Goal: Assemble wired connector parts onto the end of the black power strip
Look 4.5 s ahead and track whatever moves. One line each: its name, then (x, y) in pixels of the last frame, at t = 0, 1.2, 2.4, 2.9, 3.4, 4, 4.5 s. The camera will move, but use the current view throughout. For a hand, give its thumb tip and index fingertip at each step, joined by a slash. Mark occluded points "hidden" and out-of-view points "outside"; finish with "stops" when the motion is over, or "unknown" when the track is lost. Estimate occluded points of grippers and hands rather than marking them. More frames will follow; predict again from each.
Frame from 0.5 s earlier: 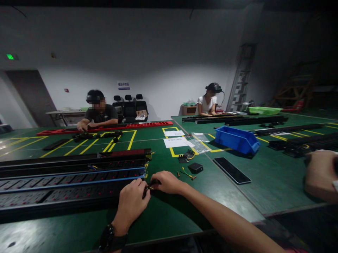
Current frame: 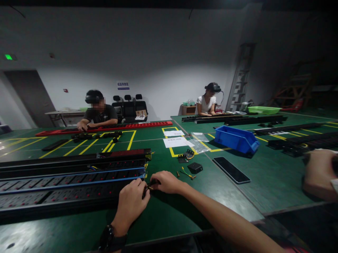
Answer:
yellow-green ground wire: (187, 174) (190, 176) (175, 162) (158, 167) (159, 166) (146, 166) (147, 165)
left hand: (146, 189)/(145, 190) (146, 188)/(146, 190) (146, 189)/(146, 189) (151, 181)/(151, 179) (152, 176)/(151, 177) (143, 170)/(141, 173) (144, 169)/(142, 171)
right hand: (152, 188)/(151, 184) (184, 173)/(191, 174) (171, 166)/(169, 162) (154, 173)/(156, 174) (154, 169)/(155, 169) (160, 166)/(160, 162) (159, 168)/(158, 164)

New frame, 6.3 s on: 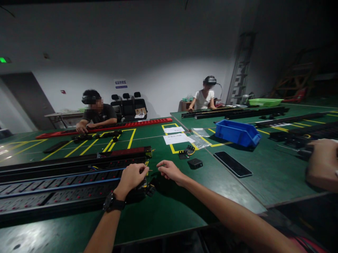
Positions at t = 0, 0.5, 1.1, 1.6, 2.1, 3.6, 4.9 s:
right hand: (159, 170)/(157, 167) (159, 171)/(157, 168) (159, 170)/(157, 168) (158, 172)/(156, 169) (159, 170)/(158, 169) (159, 170)/(157, 167) (193, 157)/(194, 159)

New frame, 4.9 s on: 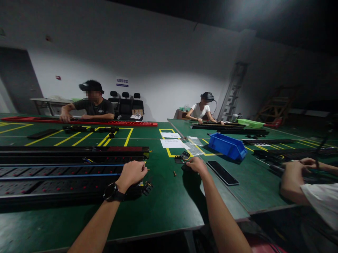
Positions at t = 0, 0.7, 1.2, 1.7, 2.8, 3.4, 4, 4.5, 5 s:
black box module: (186, 167) (151, 170) (149, 172) (149, 172) (147, 175) stops
black terminal block with yellow wire: (185, 155) (185, 155) (185, 155) (185, 155) (188, 153) (187, 153) (179, 157) stops
black terminal block with flat plate: (178, 159) (178, 159) (178, 159) (178, 159) (178, 159) (178, 159) (169, 163) stops
short yellow wire piece: (175, 173) (175, 173) (175, 173) (175, 173) (175, 173) (175, 173) (175, 173) (174, 171) (158, 157)
left hand: (145, 167)/(143, 172) (145, 167)/(143, 171) (147, 163)/(143, 172) (147, 162)/(143, 172) (146, 162)/(142, 172) (146, 162)/(142, 172) (146, 162)/(143, 171) (147, 162)/(143, 170) (151, 159)/(151, 158)
right hand: (187, 163)/(189, 164) (152, 171)/(151, 169) (152, 165)/(145, 168) (152, 165)/(146, 173) (184, 154)/(184, 153) (188, 151)/(187, 151) (171, 157)/(169, 161) (172, 170)/(173, 165) (158, 156)/(157, 158)

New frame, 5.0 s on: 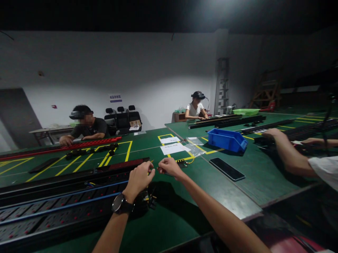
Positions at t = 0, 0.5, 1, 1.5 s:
short yellow wire piece: (158, 167) (150, 167) (148, 174) (148, 174)
left hand: (153, 170)/(152, 169) (148, 166)/(148, 167) (144, 170)/(144, 171) (144, 171)/(144, 172)
right hand: (159, 165)/(159, 167) (149, 164)/(151, 164) (155, 171)/(150, 168) (154, 175)/(149, 171)

